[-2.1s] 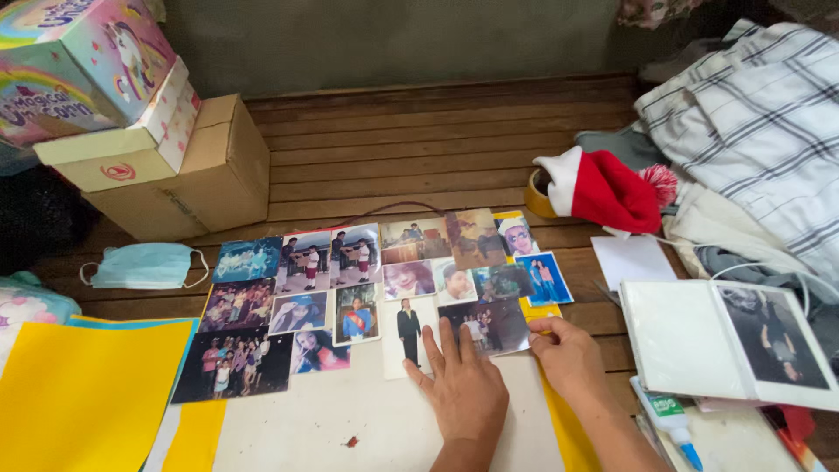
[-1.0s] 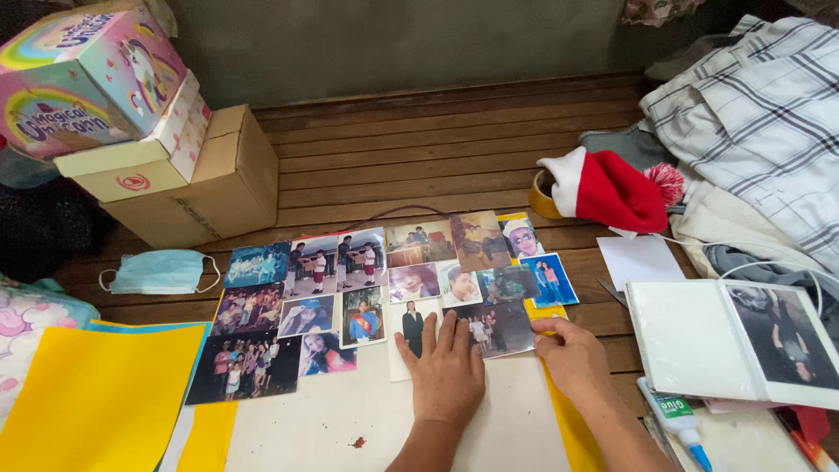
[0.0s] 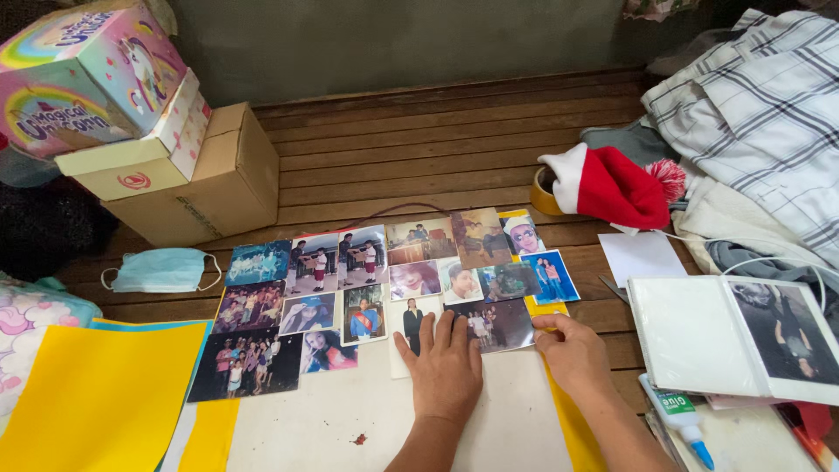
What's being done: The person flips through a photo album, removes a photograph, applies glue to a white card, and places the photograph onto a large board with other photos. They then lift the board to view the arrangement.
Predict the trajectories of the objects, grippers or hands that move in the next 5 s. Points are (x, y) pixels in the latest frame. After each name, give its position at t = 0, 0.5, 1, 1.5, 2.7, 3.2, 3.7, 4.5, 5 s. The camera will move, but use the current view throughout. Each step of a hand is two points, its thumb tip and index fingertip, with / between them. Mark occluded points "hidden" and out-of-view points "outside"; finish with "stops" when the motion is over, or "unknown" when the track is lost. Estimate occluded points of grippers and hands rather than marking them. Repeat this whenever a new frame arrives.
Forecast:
dark group photograph with people in white: (492, 325) (492, 324) (489, 323) (489, 323) (488, 322) (467, 332) stops
left hand: (474, 345)/(461, 321) (470, 343)/(457, 317) (469, 343)/(455, 318) (468, 345)/(458, 320) (467, 350)/(460, 319) (456, 345)/(463, 317) (464, 338)/(459, 306) stops
right hand: (539, 336)/(538, 322) (536, 335)/(538, 324) (533, 337)/(536, 326) (531, 336)/(534, 323) (532, 333)/(534, 323) (489, 330)/(487, 301) (483, 337)/(471, 297) (491, 332)/(507, 288) (489, 333)/(503, 298)

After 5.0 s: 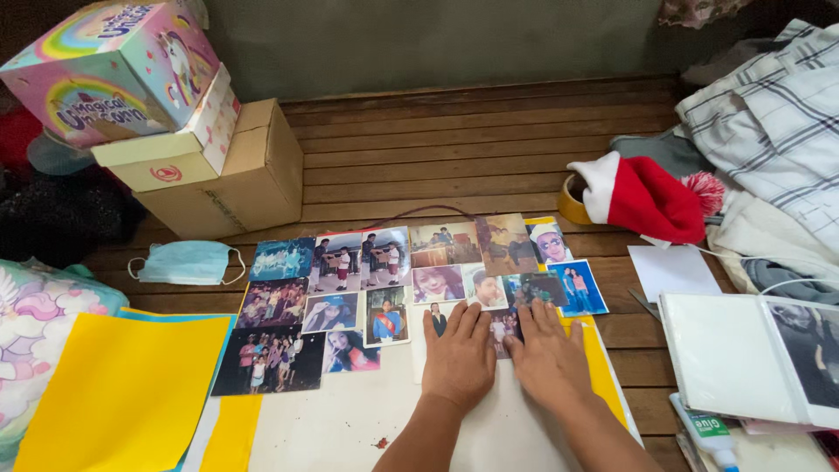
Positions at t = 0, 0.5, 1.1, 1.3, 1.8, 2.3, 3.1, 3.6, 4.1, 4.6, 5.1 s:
large photo collage board with yellow edges: (417, 359) (417, 359) (417, 359) (417, 359) (417, 359) (417, 359) (417, 359) (418, 359) (413, 333) (413, 312) (405, 308)
dark group photograph with people in white: (503, 332) (503, 332) (503, 332) (503, 332) (503, 332) (503, 332) (503, 332) (501, 345) (515, 327) (550, 354) (551, 363)
left hand: (488, 346)/(484, 314) (434, 285)/(428, 263) (405, 300)/(411, 279) (393, 300)/(402, 279) (393, 297)/(402, 277) (394, 300)/(401, 282) (200, 334)/(211, 337) (225, 359)/(228, 366) (219, 342)/(228, 331) (174, 338)/(179, 323) (159, 344)/(164, 326)
right hand: (511, 339)/(526, 304) (487, 335)/(502, 309) (486, 326)/(480, 304) (484, 332)/(476, 308) (512, 329)/(487, 298) (517, 334)/(495, 296) (612, 326)/(624, 316) (621, 335)/(615, 341) (644, 323)/(638, 302) (671, 330)/(669, 302) (686, 330)/(683, 305)

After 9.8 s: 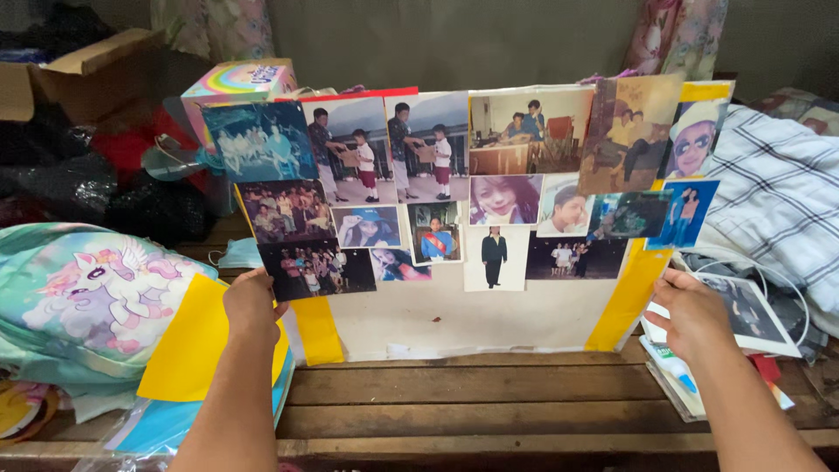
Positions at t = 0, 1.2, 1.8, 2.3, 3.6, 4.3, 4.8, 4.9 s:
large photo collage board with yellow edges: (465, 244) (446, 252) (453, 260) (451, 304) stops
dark group photograph with people in white: (575, 257) (545, 252) (547, 251) (531, 283) (526, 294) stops
left hand: (269, 278)/(272, 268) (269, 279)/(266, 268) (270, 279)/(273, 278) (288, 305)/(277, 312) (422, 330)/(384, 296) (412, 322)/(383, 298) (405, 331)/(379, 309) (401, 330)/(377, 309)
right hand: (658, 283)/(650, 271) (629, 289)/(624, 278) (633, 289)/(627, 277) (618, 311)/(610, 304) (604, 338)/(602, 327) (601, 341)/(599, 331) (597, 347)/(599, 340) (597, 351)/(600, 344)

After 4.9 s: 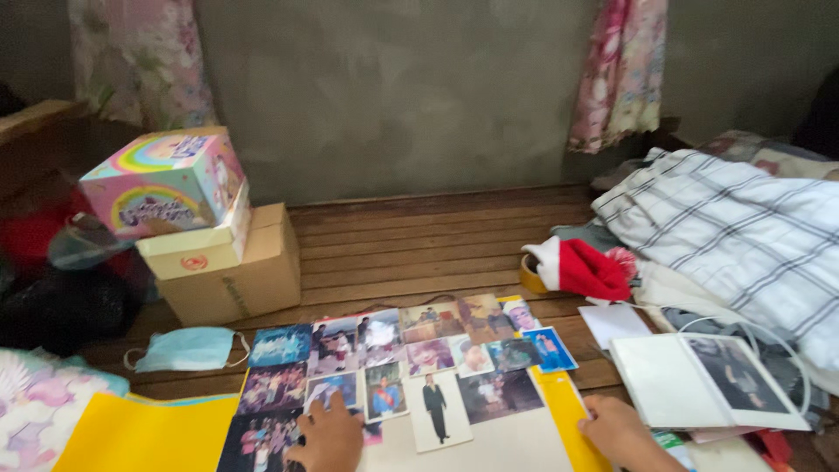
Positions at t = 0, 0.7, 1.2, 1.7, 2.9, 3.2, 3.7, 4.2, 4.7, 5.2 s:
small white photo album: (708, 383) (708, 383) (689, 383) (695, 369) (508, 394) (452, 373) (439, 325) (501, 356) (479, 384) (473, 376)
left hand: (365, 422)/(337, 398) (491, 445)/(482, 411) (507, 453)/(496, 434) (515, 463)/(505, 462) (463, 401)/(465, 395) (425, 378)/(431, 371) (420, 345)/(430, 336) (427, 361)/(436, 364) (480, 382)/(466, 353) (481, 368)/(478, 348)
right hand: (582, 425)/(584, 415) (577, 431)/(575, 422) (684, 399)/(707, 401) (743, 402)/(737, 406) (551, 334)/(542, 338) (528, 322)/(510, 329) (518, 346)/(507, 332) (577, 349)/(566, 334) (501, 378)/(519, 363) (483, 392)/(496, 357)

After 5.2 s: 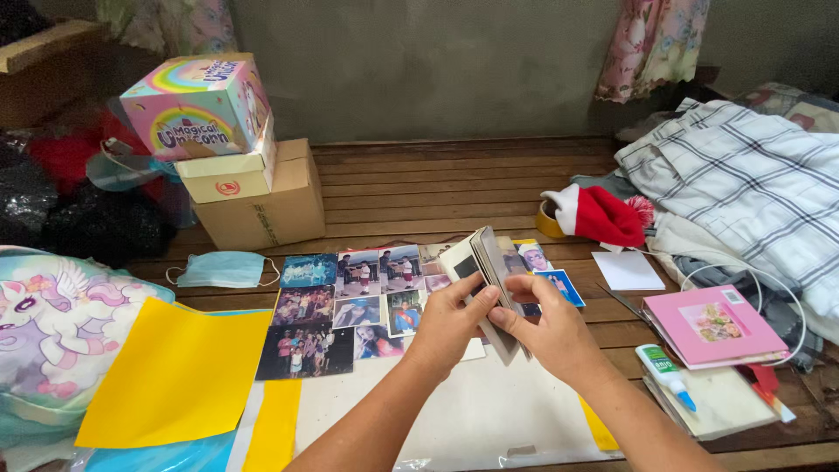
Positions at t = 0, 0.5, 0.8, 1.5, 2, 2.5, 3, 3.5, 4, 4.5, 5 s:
small white photo album: (488, 291) (482, 294) (481, 292) (490, 285) (485, 287) (502, 300) (510, 304) (505, 306) (505, 307) (495, 299) (497, 308)
left hand: (494, 290)/(491, 277) (494, 294)/(484, 276) (490, 297)/(483, 278) (435, 274)/(443, 288) (435, 268)/(447, 276) (480, 304)/(485, 261) (517, 325)/(496, 249) (527, 330)/(500, 251) (522, 330)/(498, 250) (433, 300)/(444, 245) (434, 312)/(454, 271)
right hand: (494, 312)/(508, 285) (498, 312)/(502, 291) (498, 309)/(501, 290) (562, 279)/(552, 291) (555, 289)/(562, 254) (533, 284)/(510, 300) (514, 298)/(517, 325) (517, 294)/(510, 320) (515, 299)/(508, 320) (576, 288)/(564, 293) (580, 299)/(569, 304)

